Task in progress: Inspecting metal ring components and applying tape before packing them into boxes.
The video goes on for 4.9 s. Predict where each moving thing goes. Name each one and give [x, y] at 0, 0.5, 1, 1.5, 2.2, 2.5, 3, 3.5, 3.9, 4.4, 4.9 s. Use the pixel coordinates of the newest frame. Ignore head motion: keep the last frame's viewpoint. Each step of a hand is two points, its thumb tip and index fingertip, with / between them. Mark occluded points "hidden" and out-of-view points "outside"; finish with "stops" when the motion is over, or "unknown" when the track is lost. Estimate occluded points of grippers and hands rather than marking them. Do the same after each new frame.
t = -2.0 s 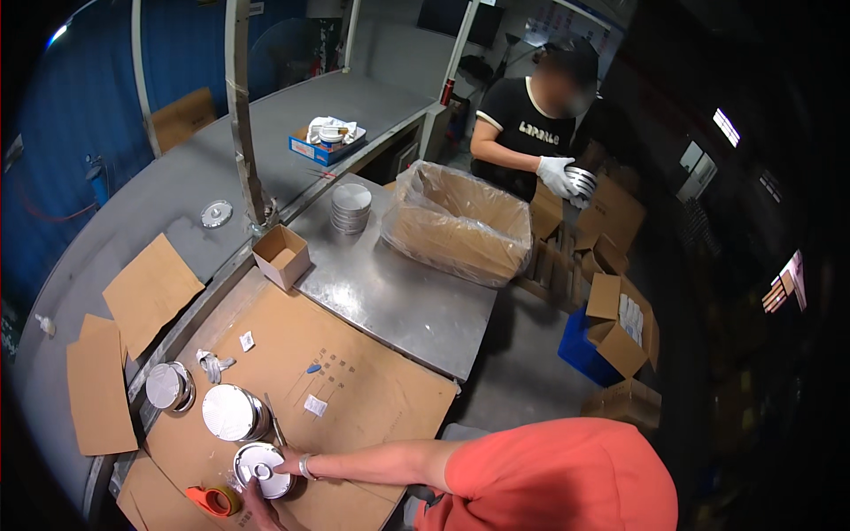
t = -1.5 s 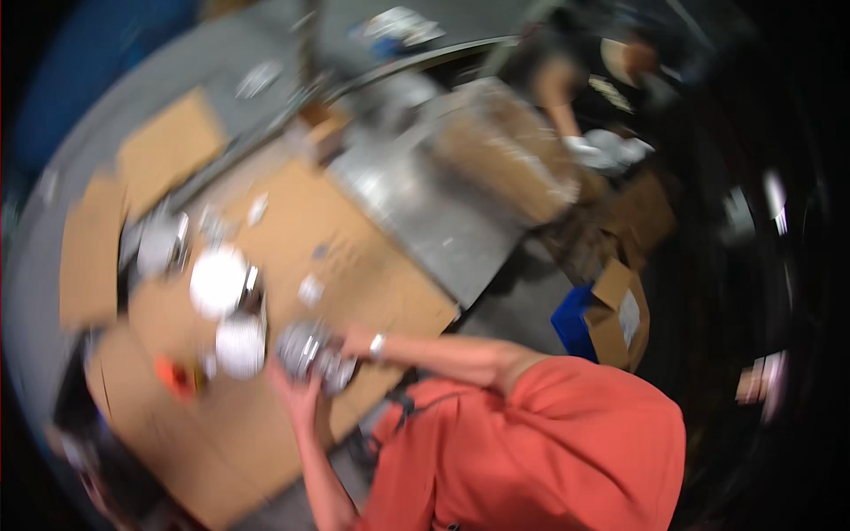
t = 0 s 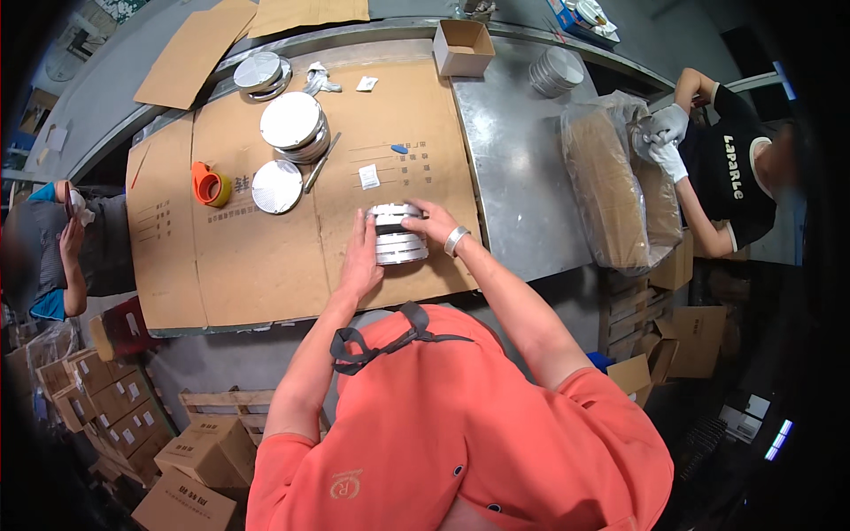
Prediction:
thick stack of metal discs: [396, 222] [400, 206] [419, 196] [394, 229] [393, 216] [393, 214] [395, 209] [504, 222] [539, 232] [531, 209] [534, 201]
left hand: [374, 257]/[370, 215] [378, 269]/[380, 243] [377, 273]/[380, 244] [378, 253]/[373, 210] [377, 254]/[383, 214] [376, 255]/[381, 216] [374, 262]/[378, 223] [367, 262]/[378, 242] [363, 257]/[374, 232] stops
right hand: [403, 222]/[406, 201] [407, 199]/[418, 189] [432, 192]/[448, 166] [410, 238]/[403, 206] [410, 232]/[404, 190] [412, 234]/[403, 190] [412, 229]/[407, 184] [530, 223]/[498, 203] [546, 227]/[523, 214] [548, 225]/[527, 209] [550, 203]/[543, 197]

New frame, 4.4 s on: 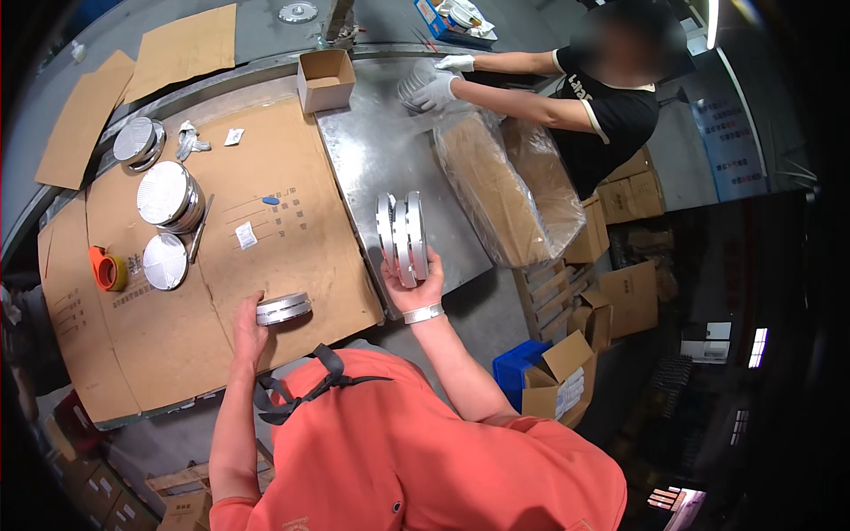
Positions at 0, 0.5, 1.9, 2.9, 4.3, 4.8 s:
thick stack of metal discs: [402, 238] [419, 220] [426, 204] stops
pair of metal discs: [283, 308] [284, 305] [278, 312] [258, 314] [263, 298] [258, 303]
small blue tool: [271, 200] [271, 200] [270, 247] hidden [265, 287] hidden
left hand: [256, 320]/[260, 294] [259, 315]/[263, 295] [258, 322]/[257, 312] [247, 319]/[247, 297] [245, 308]/[247, 295] [245, 317]/[246, 304]
right hand: [430, 246]/[405, 235] [437, 217]/[430, 212] [277, 251]/[277, 246] [276, 305]/[271, 300] [277, 286]/[279, 281] [271, 301]/[273, 293]

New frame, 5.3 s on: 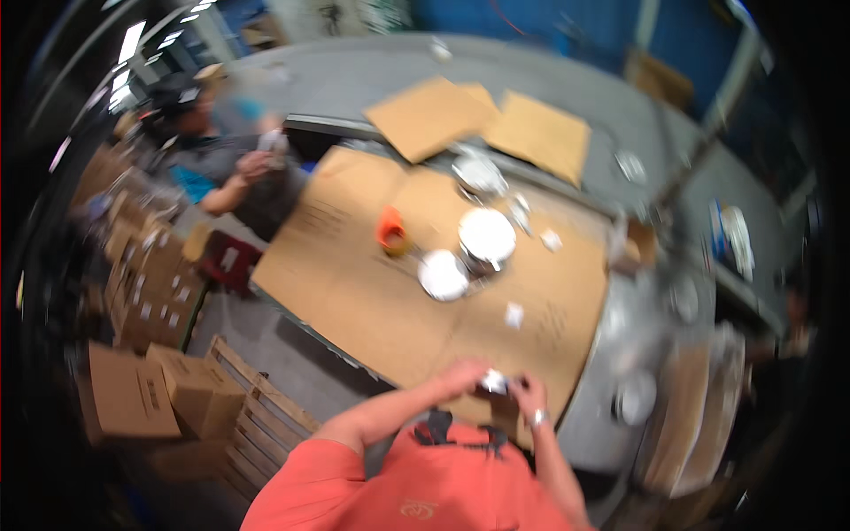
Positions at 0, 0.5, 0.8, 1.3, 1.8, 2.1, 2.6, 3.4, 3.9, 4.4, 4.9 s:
pair of metal discs: [494, 382] [481, 381] [488, 378] [489, 379] [467, 372] [471, 375] [488, 378] [495, 384] [492, 378] [490, 380] [496, 385]
left hand: [482, 379]/[487, 374] [470, 385]/[477, 374] [472, 374]/[477, 369] [470, 374]/[479, 369] [457, 370]/[466, 365] [470, 381]/[479, 364] [471, 373]/[477, 369] [478, 379]/[484, 373] stops
right hand: [510, 383]/[512, 383] [495, 379]/[502, 379] [500, 378]/[503, 378] [504, 378]/[507, 378] [486, 373]/[490, 372] [481, 378]/[486, 380] [503, 378]/[508, 377] [510, 386]/[514, 387] [509, 382]/[514, 383] [503, 381]/[509, 382] [509, 387]/[514, 388]

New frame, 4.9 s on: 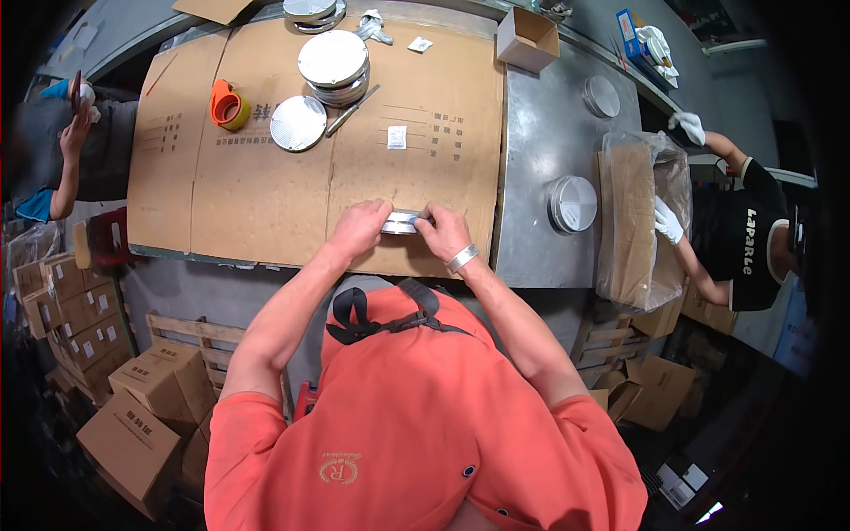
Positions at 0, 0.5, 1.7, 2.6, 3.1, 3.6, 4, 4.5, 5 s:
small blue tool: [414, 219] [404, 220] [400, 216] [415, 217] [411, 218] [432, 214] [417, 213] stops
left hand: [379, 223]/[384, 215] [377, 223]/[382, 215] [378, 222]/[383, 215] [377, 223]/[382, 215] [375, 222]/[381, 215] [382, 223]/[392, 209] [389, 222]/[399, 211] stops
right hand: [417, 220]/[424, 219] [409, 219]/[416, 218] [406, 217]/[415, 217] [417, 219]/[424, 219] [413, 218]/[420, 217] [438, 218]/[441, 213] [423, 212]/[427, 210] [421, 217]/[427, 217] [424, 219]/[431, 219]

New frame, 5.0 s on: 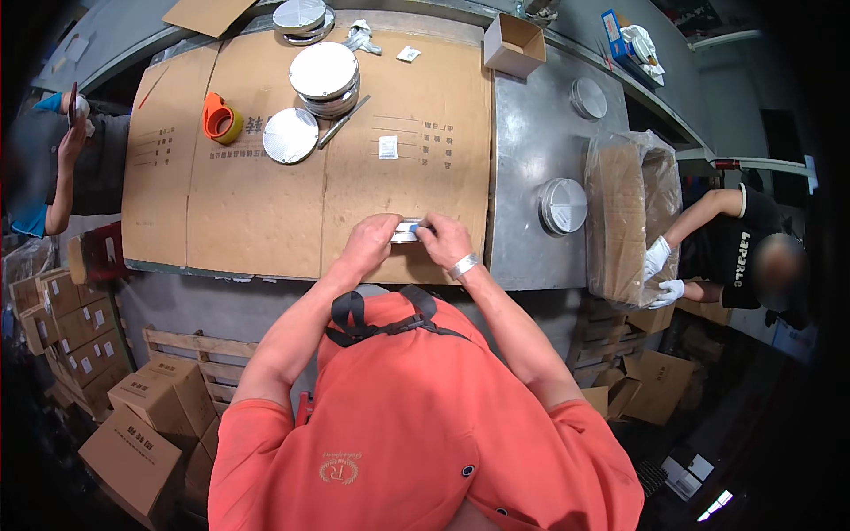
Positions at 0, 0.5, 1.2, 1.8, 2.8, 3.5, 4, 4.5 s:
pair of metal discs: [406, 231] [402, 237] [413, 244] [474, 269] [497, 232] [382, 227] stops
small blue tool: [414, 228] [429, 210] [450, 186] [450, 186] [450, 186] [446, 186] [385, 219] [386, 222]
left hand: [388, 233]/[399, 224] [378, 246]/[384, 224] [392, 232]/[410, 226] [429, 247]/[461, 285] [487, 277]/[469, 234] [364, 240]/[369, 223] stops
right hand: [419, 229]/[426, 228] [454, 199]/[443, 187] [470, 269]/[496, 194] [502, 280]/[495, 237] [511, 249]/[487, 226] [445, 191]/[451, 185] [386, 222]/[391, 217] [391, 224]/[398, 220]

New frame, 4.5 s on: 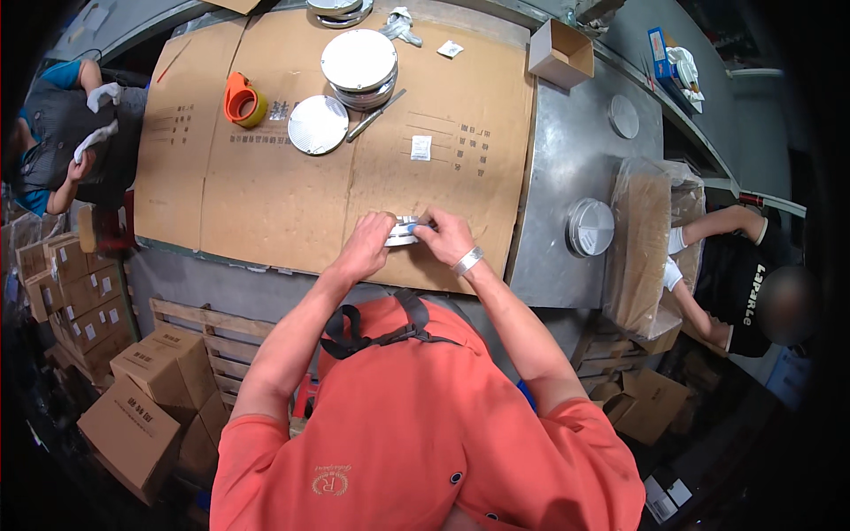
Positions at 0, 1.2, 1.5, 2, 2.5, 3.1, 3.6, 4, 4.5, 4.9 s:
pair of metal discs: [401, 231] [409, 230] [405, 231] [413, 230] [405, 229] [412, 231] [401, 232] [426, 238] [481, 268] [522, 227]
small blue tool: [413, 227] [420, 228] [408, 230] [423, 225] [407, 224] [429, 227] [453, 227] [457, 228] [464, 231] [464, 231]
left hand: [384, 240]/[395, 227] [393, 237]/[407, 215] [390, 239]/[402, 201] [394, 235]/[406, 192] [392, 237]/[405, 195] [388, 239]/[406, 199] [381, 240]/[393, 196] [395, 253]/[415, 197] [453, 289]/[467, 199] [414, 235]/[407, 203]
right hand: [417, 228]/[424, 224] [423, 228]/[430, 226] [410, 228]/[419, 225] [425, 226]/[431, 226] [409, 224]/[419, 223] [428, 226]/[435, 226] [453, 221]/[457, 220] [456, 234]/[465, 199] [495, 303]/[513, 245] [539, 238]/[533, 227]

